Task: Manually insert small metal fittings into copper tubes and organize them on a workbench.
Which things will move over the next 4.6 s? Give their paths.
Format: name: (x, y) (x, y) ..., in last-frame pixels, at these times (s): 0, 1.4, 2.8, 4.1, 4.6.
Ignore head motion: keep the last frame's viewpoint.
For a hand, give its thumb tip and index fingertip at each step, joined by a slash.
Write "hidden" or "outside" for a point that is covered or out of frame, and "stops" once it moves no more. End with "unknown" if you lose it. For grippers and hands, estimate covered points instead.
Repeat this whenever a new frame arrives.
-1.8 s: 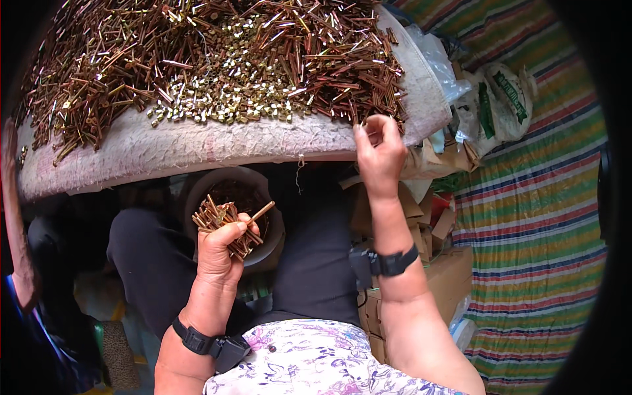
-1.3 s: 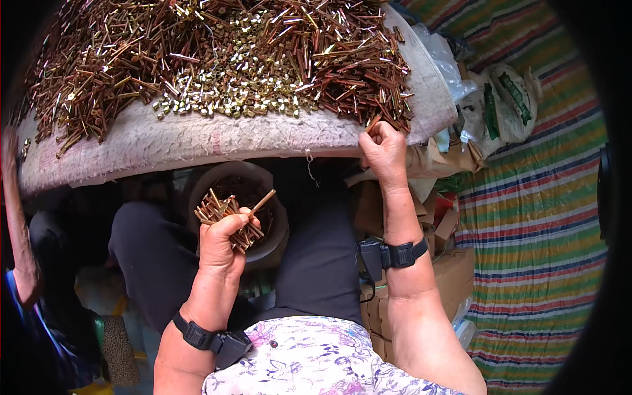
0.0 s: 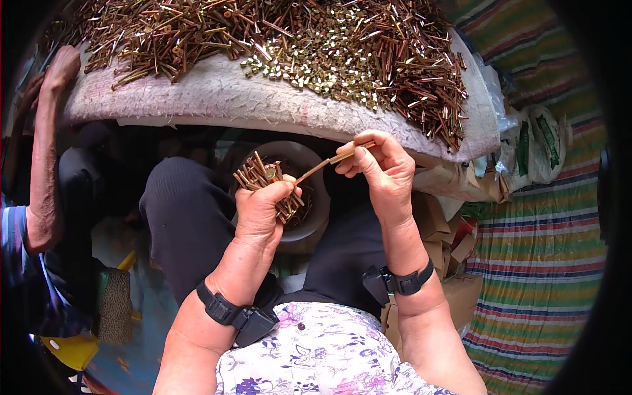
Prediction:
long brass bolt: (310, 173) (307, 180) (305, 183) (307, 186) (306, 190)
copper sleeve tube: (351, 152) (310, 178) (308, 182) (310, 185) (309, 188)
left hand: (289, 184)/(287, 174) (285, 186)/(276, 168) (280, 184)/(270, 162) (280, 189)/(273, 168) (281, 190)/(274, 168)
right hand: (357, 148)/(355, 139) (371, 108)/(378, 110) (329, 164)/(338, 184) (338, 166)/(337, 181) (331, 176)/(332, 182)

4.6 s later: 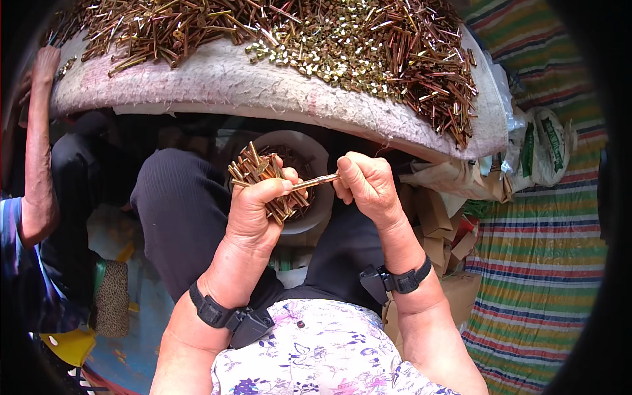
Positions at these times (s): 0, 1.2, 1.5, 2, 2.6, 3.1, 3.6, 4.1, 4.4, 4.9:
bunch of brass bolts: (267, 180) (264, 181) (274, 181) (302, 187) (304, 185) (292, 181) (291, 180) (284, 180) (272, 180) (238, 178)
long brass bolt: hidden hidden hidden (330, 199) (344, 186) (338, 175) (336, 173) (333, 170) (325, 170) (291, 167)
copper sleeve tube: hidden hidden hidden hidden hidden (433, 128) (395, 147) (380, 152) (365, 154) (309, 158)
left hand: (286, 182)/(279, 159) (285, 189)/(286, 166) (297, 184)/(294, 167) (324, 192)/(320, 180) (322, 188)/(317, 174) (313, 181)/(307, 170) (310, 181)/(303, 168) (305, 178)/(299, 167) (295, 177)/(288, 165) (263, 175)/(254, 159)
right hand: (339, 169)/(340, 175) (295, 166)/(299, 171) (306, 153)/(303, 157) (341, 201)/(337, 195) (423, 123)/(429, 127) (441, 139)/(442, 136) (419, 145)/(418, 141) (400, 151)/(398, 145) (390, 145)/(386, 140) (339, 150)/(333, 144)

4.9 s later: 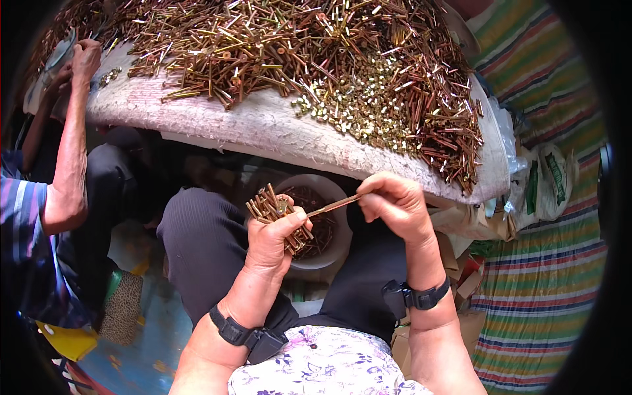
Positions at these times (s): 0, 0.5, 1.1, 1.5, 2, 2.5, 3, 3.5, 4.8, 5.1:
bunch of brass bolts: (278, 215) (247, 214) (258, 213) (285, 214) (312, 218) (312, 221) (307, 222) (305, 224) (297, 217) (302, 217)
long brass bolt: (324, 209) (284, 194) (292, 193) (325, 203) (351, 215) (351, 222) (350, 222) (346, 224) hidden hidden
copper sleeve tube: (341, 203) (285, 193) (293, 192) (326, 202) (352, 214) (352, 221) (351, 222) (346, 224) hidden hidden
small brass nut: hidden hidden hidden (348, 191) (368, 208) (366, 218) (368, 217) (362, 219) hidden hidden
left hand: (300, 215)/(293, 200) (263, 211)/(257, 193) (270, 209)/(267, 193) (304, 212)/(297, 198) (334, 222)/(327, 206) (336, 228)/(328, 211) (330, 227)/(324, 211) (328, 229)/(322, 213) (314, 212)/(311, 197) (320, 215)/(318, 197)
right hand: (365, 198)/(361, 193) (313, 131)/(309, 126) (309, 119)/(305, 117) (351, 196)/(347, 189) (368, 202)/(372, 208) (371, 204)/(371, 219) (373, 204)/(369, 217) (354, 222)/(356, 229) (333, 228)/(334, 219) (342, 227)/(342, 219)

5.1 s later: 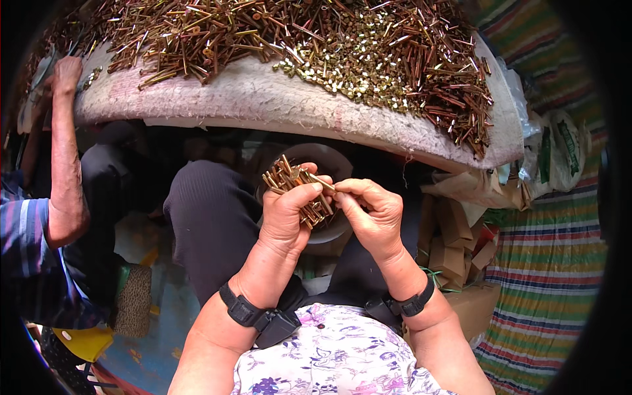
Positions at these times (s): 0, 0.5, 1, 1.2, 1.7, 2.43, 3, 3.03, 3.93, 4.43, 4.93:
bunch of brass bolts: (295, 190) (314, 192) (335, 198) (329, 196) (319, 197) (317, 194) (283, 190) (281, 189) (236, 192) (247, 188) (298, 191)
long brass bolt: (322, 183) (372, 190) (375, 196) (367, 195) (354, 193) (358, 184) (331, 174) (328, 174) (273, 162) (286, 160) (346, 176)
copper sleeve tube: hidden hidden hidden hidden (449, 125) (400, 167) (369, 156) (364, 156) (273, 162) (286, 160) (346, 176)
left hand: (315, 185)/(312, 166) (339, 191)/(331, 184) (357, 203)/(352, 193) (347, 198)/(341, 185) (334, 198)/(329, 186) (335, 191)/(328, 183) (305, 187)/(296, 173) (302, 187)/(294, 172) (249, 184)/(241, 171) (262, 179)/(254, 168) (320, 189)/(310, 176)
right hand: (340, 197)/(339, 188) (400, 184)/(395, 180) (391, 189)/(390, 187) (421, 163)/(428, 156) (453, 127)/(458, 121) (409, 166)/(412, 153) (387, 152)/(384, 141) (383, 152)/(381, 141) (281, 79)/(282, 74) (308, 96)/(305, 91) (376, 166)/(372, 156)

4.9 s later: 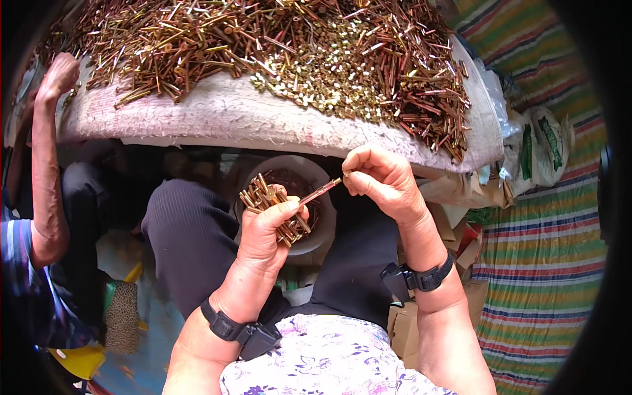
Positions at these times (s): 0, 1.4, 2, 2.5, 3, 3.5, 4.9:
bunch of brass bolts: (273, 207) (274, 210) (265, 208) (264, 211) (262, 210) (260, 211) (272, 210)
long brass bolt: (320, 191) (322, 202) (313, 199) (312, 203) (311, 206) (308, 208) hidden
copper sleeve tube: (320, 191) (323, 201) (314, 198) (313, 202) (312, 205) (309, 207) hidden
small brass nut: (347, 175) (344, 192) (338, 187) (334, 193) (334, 197) (330, 199) hidden
left hand: (295, 204)/(284, 192) (297, 209)/(288, 197) (290, 208)/(281, 194) (287, 211)/(278, 197) (285, 212)/(277, 197) (283, 214)/(275, 199) (296, 211)/(289, 200)
right hand: (349, 179)/(345, 170) (337, 179)/(351, 193) (337, 196)/(346, 201) (336, 186)/(343, 199) (335, 190)/(341, 203) (328, 193)/(334, 204) (350, 206)/(352, 208)

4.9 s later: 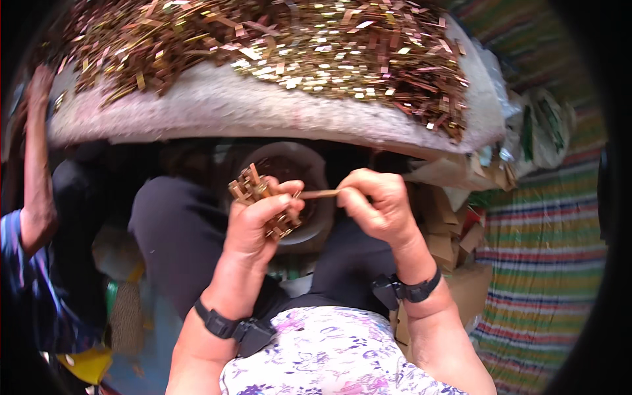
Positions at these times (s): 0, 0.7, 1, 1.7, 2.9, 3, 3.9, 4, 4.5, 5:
bunch of brass bolts: (262, 199) (294, 202) (293, 204) (282, 198) (217, 204) (219, 203) (263, 200) (266, 199) (258, 202) (255, 204)
long brass bolt: (318, 195) (334, 196) (330, 195) (322, 183) (254, 176) (258, 175) (312, 191) (314, 192) (307, 197) (302, 201)
copper sleeve tube: hidden hidden (413, 114) (359, 156) (256, 175) (258, 174) (313, 190) (315, 191) (308, 196) (303, 200)
small brass nut: hidden hidden hidden hidden (291, 85) (296, 83) (334, 179) (336, 181) (329, 187) (323, 192)
left hand: (286, 199)/(279, 188) (317, 206)/(310, 195) (312, 205)/(304, 195) (301, 198)/(293, 186) (232, 198)/(226, 184) (232, 198)/(226, 184) (288, 200)/(277, 185) (288, 201)/(279, 185) (282, 204)/(273, 188) (278, 205)/(271, 191)
right hand: (343, 192)/(345, 193) (401, 149)/(410, 139) (416, 121)/(417, 107) (372, 148)/(374, 139) (296, 87)/(301, 84) (298, 87)/(301, 83) (331, 171)/(341, 177) (328, 176)/(344, 184) (324, 194)/(327, 189) (322, 193)/(328, 199)

